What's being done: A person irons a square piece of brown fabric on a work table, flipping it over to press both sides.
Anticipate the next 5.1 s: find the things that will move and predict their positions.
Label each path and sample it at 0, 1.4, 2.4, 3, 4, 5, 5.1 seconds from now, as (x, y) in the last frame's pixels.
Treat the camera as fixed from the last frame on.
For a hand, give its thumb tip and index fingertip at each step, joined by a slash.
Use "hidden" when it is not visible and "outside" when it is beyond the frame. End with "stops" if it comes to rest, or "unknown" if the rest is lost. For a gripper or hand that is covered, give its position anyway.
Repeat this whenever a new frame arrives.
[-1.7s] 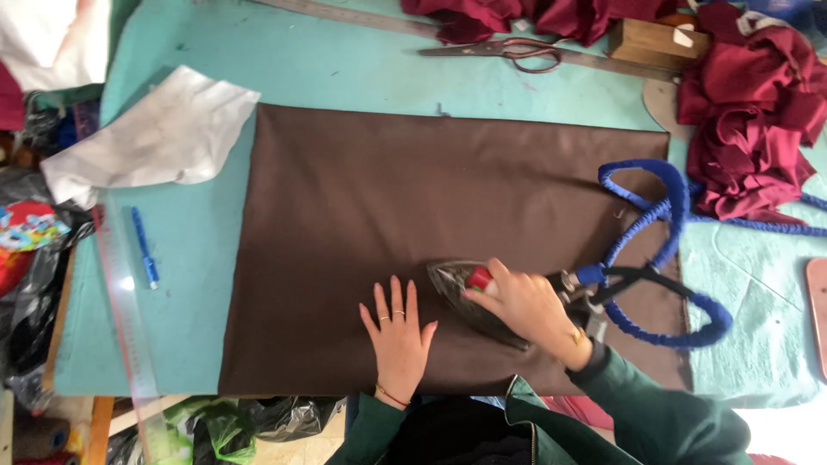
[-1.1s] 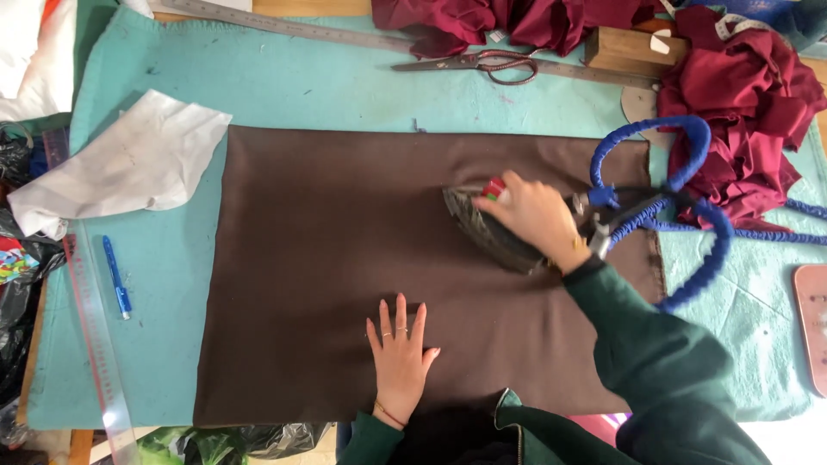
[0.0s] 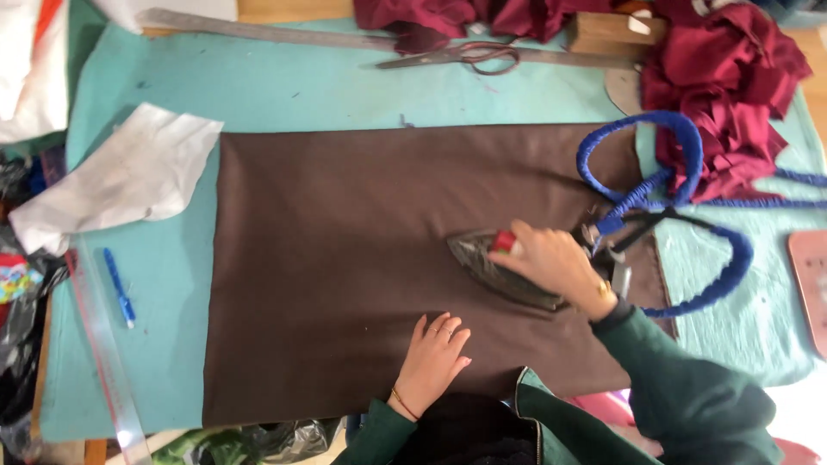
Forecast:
steam iron with blue hose: (512, 270) (520, 165) (483, 208) (455, 176) (518, 207) (417, 182) (414, 180)
left hand: (466, 361)/(463, 338) (564, 359)/(562, 319) (551, 356)/(552, 329) (531, 330)/(523, 311) (527, 347)/(525, 320) (526, 354)/(523, 329) (522, 355)/(519, 332)
right hand: (492, 258)/(523, 247) (494, 137)/(522, 131) (454, 186)/(481, 172) (422, 152)/(456, 145) (497, 182)/(522, 178) (378, 165)/(408, 152) (376, 165)/(406, 150)

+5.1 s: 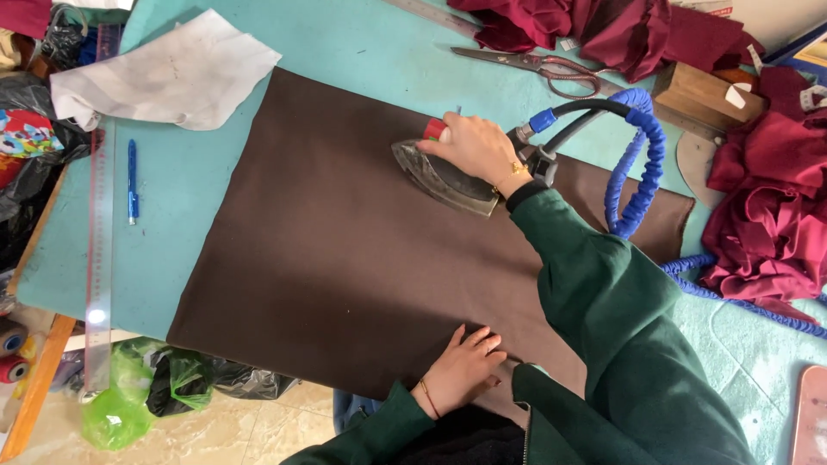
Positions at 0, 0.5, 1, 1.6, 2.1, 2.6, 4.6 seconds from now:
steam iron with blue hose: (451, 173) (489, 296) (530, 231) (546, 198) (522, 334) (588, 304) (582, 224)
left hand: (494, 382)/(499, 358) (498, 397)/(497, 376) (494, 389)/(496, 369) (494, 396)/(493, 379) (485, 410)/(488, 388) (481, 413)/(488, 387) (441, 451)/(456, 446)
right hand: (419, 145)/(454, 141) (464, 303)/(496, 283) (516, 214)/(547, 198) (528, 167)/(562, 173) (502, 334)/(535, 318) (577, 288)/(615, 288) (567, 188)/(596, 189)

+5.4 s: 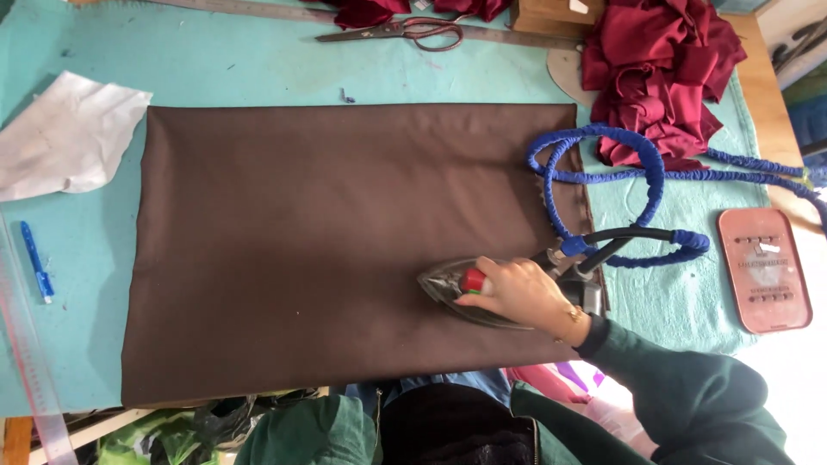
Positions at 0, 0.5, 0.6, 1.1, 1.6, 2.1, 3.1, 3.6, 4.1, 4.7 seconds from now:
steam iron with blue hose: (485, 292) (412, 205) (404, 193) (396, 275) (424, 245) (429, 151) (479, 268) (716, 309) (771, 306) (700, 318)
left hand: (299, 444)/(283, 416) (307, 316)/(293, 285) (314, 299)/(305, 272) (349, 294)/(339, 274) (416, 329)/(404, 308) (422, 331)/(407, 307) (413, 330)/(398, 303) (343, 329)/(315, 307) (143, 426)/(113, 435) (191, 412)/(184, 405)
right hand: (458, 304)/(484, 278) (396, 179)/(425, 161) (388, 163)/(421, 149) (405, 250)/(435, 232) (432, 245)/(463, 220) (410, 125)/(443, 123) (487, 248)/(481, 248) (727, 302)/(731, 299) (785, 299)/(799, 283) (550, 377)/(559, 342)

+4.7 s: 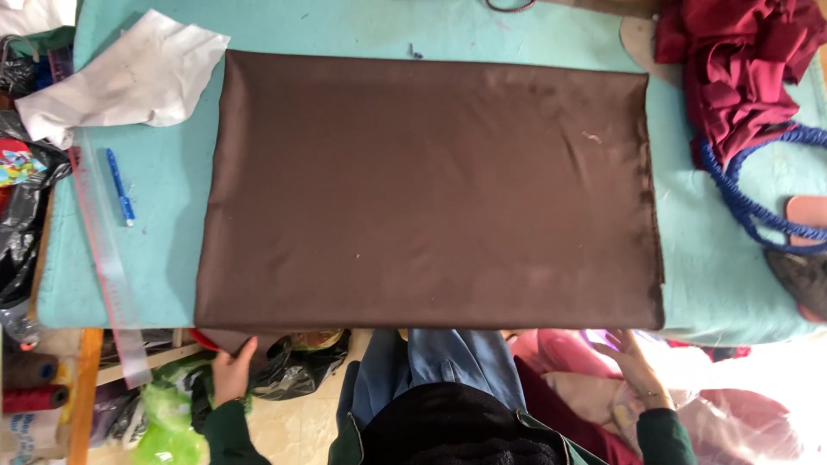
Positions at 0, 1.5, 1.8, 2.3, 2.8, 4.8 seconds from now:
brown fabric piece: (433, 191) (438, 98) (426, 133) (432, 141) (429, 141) (452, 56)
left hand: (253, 341)/(244, 336) (142, 146)/(144, 150) (216, 213)/(211, 227) (217, 242)/(195, 237) (209, 239)/(190, 262) (94, 86)/(86, 80)
right hand: (596, 347)/(607, 315) (733, 139)/(735, 155) (618, 224)/(626, 223) (627, 252)/(651, 245) (631, 251)/(652, 253) unknown

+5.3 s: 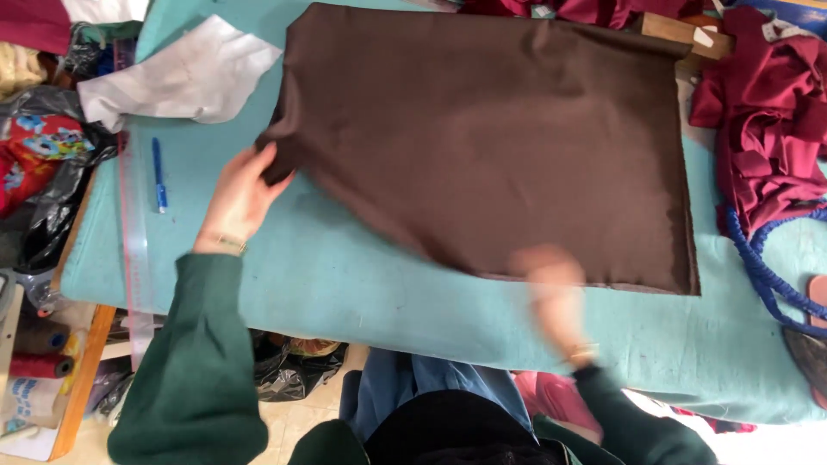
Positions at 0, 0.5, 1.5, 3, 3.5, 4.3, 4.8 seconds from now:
steam iron with blue hose: (809, 355) hidden hidden hidden hidden (512, 335) (421, 251)
brown fabric piece: (498, 149) (527, 133) (462, 147) (442, 204) stops
left hand: (276, 132)/(277, 146) (295, 3)/(283, 29) (252, 221)/(249, 226) (527, 342)/(521, 303) (523, 333)/(517, 296) (482, 352)/(480, 343) (451, 343)/(453, 328)
right hand: (536, 286)/(529, 266) (449, 147)/(437, 133) (653, 249)/(687, 245) unknown

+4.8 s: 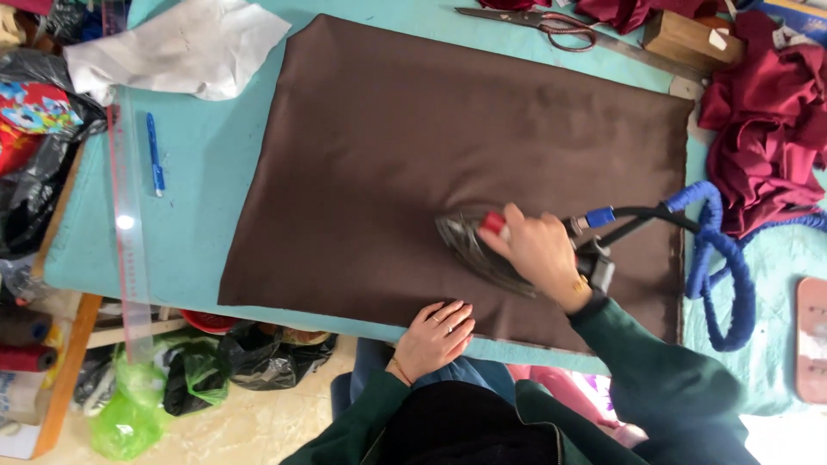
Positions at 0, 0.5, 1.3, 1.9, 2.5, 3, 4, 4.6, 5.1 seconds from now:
steam iron with blue hose: (494, 249) (478, 178) (495, 229) (482, 150) (512, 290) (522, 211) (541, 224) (544, 221) (518, 130)
left hand: (472, 337)/(473, 322) (471, 335)/(471, 324) (495, 331)/(510, 328) (492, 336)/(509, 328) (494, 314)/(487, 307) (498, 322)/(504, 330) (484, 186)/(470, 155) (341, 175)/(293, 160) (493, 277)/(478, 236)
right hand: (479, 238)/(512, 227) (457, 140)/(493, 138) (475, 207)/(510, 193) (458, 112)/(492, 106) (502, 276)/(534, 261) (508, 185)/(545, 180) (529, 206)/(564, 200) (532, 207)/(565, 200) (498, 95)/(536, 90)

